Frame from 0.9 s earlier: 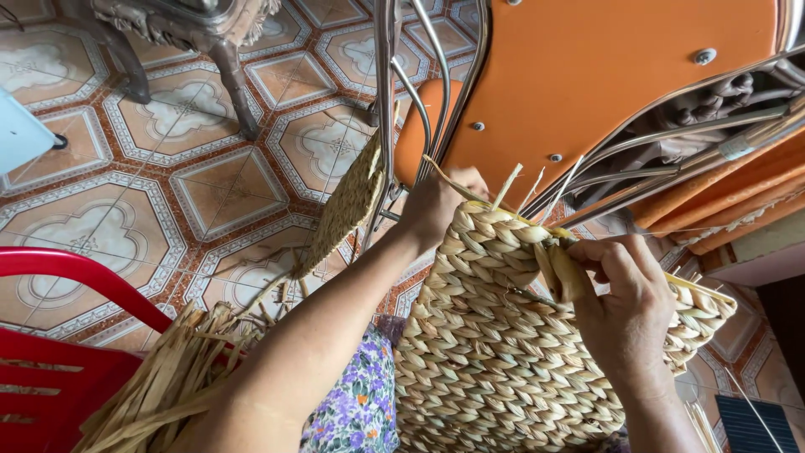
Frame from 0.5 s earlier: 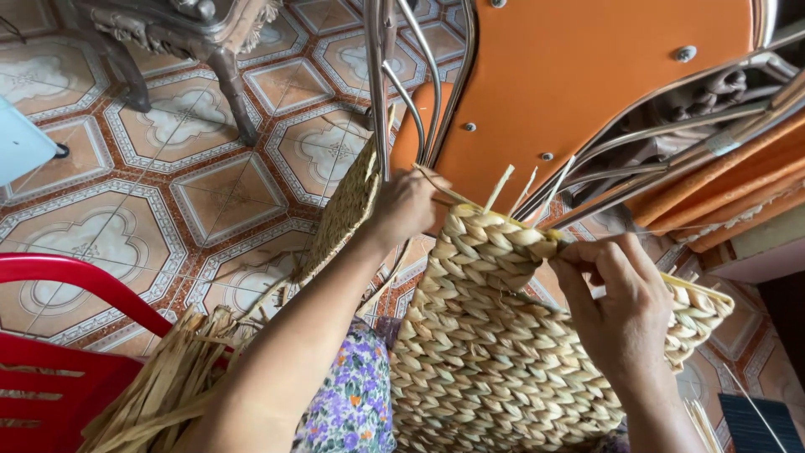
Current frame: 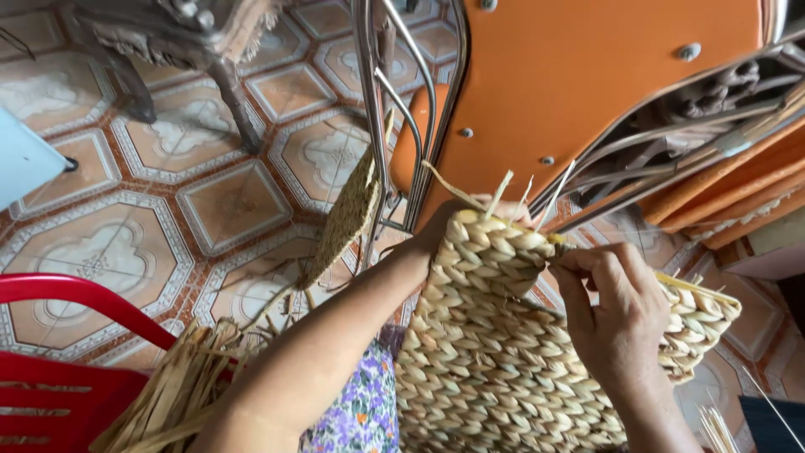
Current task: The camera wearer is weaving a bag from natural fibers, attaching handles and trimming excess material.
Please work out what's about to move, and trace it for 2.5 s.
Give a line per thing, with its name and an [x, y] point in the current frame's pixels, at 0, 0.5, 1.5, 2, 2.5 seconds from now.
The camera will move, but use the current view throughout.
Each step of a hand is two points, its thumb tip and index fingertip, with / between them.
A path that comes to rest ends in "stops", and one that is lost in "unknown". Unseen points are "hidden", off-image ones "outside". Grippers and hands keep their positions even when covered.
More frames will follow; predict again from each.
woven natural fiber bag: [533, 345] [533, 334] [535, 338] [551, 360] [563, 369]
long dried fiber strand: [399, 270] [405, 273] [426, 130] [483, 118] [485, 179]
left hand: [519, 227]/[520, 239] [460, 219]/[451, 224] [425, 152]/[418, 143] [546, 265]/[552, 247] [553, 264]/[547, 260]
right hand: [558, 260]/[569, 261] [560, 233]/[574, 223] [542, 203]/[524, 202] [561, 199]/[538, 203] [547, 216]/[528, 218]

